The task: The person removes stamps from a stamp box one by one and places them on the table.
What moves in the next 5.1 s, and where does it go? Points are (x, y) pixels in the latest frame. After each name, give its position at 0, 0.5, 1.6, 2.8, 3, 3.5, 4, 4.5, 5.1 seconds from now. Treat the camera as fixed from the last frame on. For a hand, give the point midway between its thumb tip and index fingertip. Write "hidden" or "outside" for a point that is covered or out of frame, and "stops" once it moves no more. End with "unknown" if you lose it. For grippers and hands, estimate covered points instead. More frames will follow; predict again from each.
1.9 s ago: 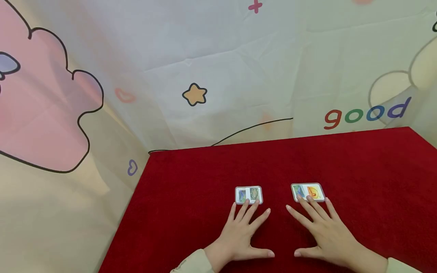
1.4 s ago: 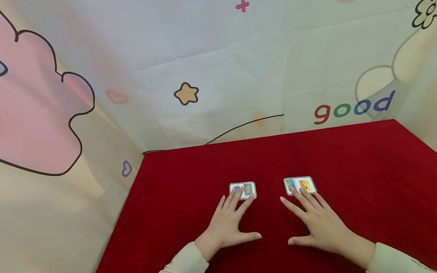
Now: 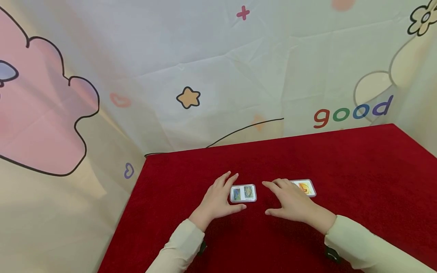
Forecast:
right hand: (263, 194) (257, 196) (249, 190) stops

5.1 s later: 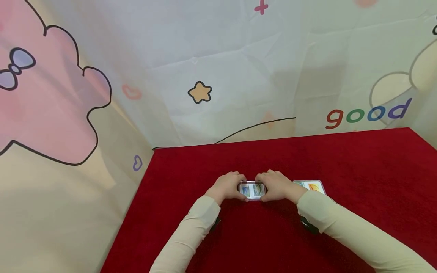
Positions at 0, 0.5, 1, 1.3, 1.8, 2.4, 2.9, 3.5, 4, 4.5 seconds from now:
clear plastic box lid: (252, 190) (255, 189) (259, 190) (259, 193) (259, 203) (258, 212) (259, 217) stops
left hand: (248, 187) (251, 185) (253, 189) (254, 192) (253, 200) (252, 210) (251, 214) (252, 214) (252, 213) (251, 203)
right hand: (258, 188) (262, 185) (265, 189) (265, 192) (267, 201) (267, 210) (267, 213) (267, 214) (266, 212) (266, 196)

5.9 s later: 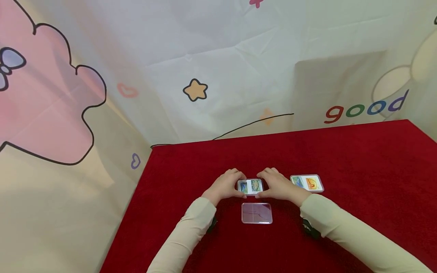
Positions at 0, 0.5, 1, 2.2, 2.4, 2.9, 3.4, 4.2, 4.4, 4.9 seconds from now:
blue landscape stamp: (244, 187) (244, 187) (243, 187) (241, 187) (240, 186) (239, 186) (238, 187) (239, 188) (237, 186) (231, 186)
left hand: (246, 185) (247, 186) (247, 186) (246, 186) (244, 186) (243, 184) (242, 183) (237, 177) (236, 176) (231, 175)

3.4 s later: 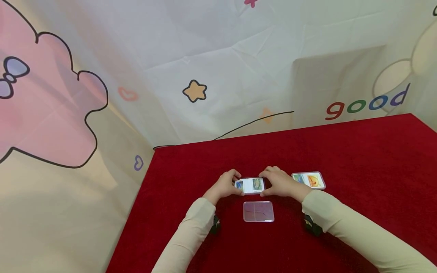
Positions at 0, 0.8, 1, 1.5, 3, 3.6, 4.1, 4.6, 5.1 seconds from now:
blue landscape stamp: (239, 186) (240, 187) (239, 185) (233, 186) (230, 187) (228, 184) stops
left hand: (243, 182) (239, 176) (238, 175) (232, 174) (226, 173) (229, 174) (241, 175) (246, 175) (254, 179)

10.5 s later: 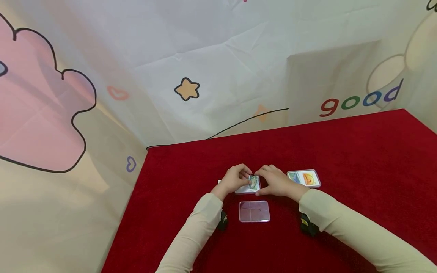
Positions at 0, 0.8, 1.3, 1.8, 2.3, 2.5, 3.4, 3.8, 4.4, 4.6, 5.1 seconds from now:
green landscape stamp: (253, 182) (252, 180) (252, 178) (245, 179) (234, 177) (228, 177) (208, 183) (210, 186) stops
left hand: (251, 176) (248, 172) (248, 172) (243, 171) (233, 169) (227, 168) (209, 175) stops

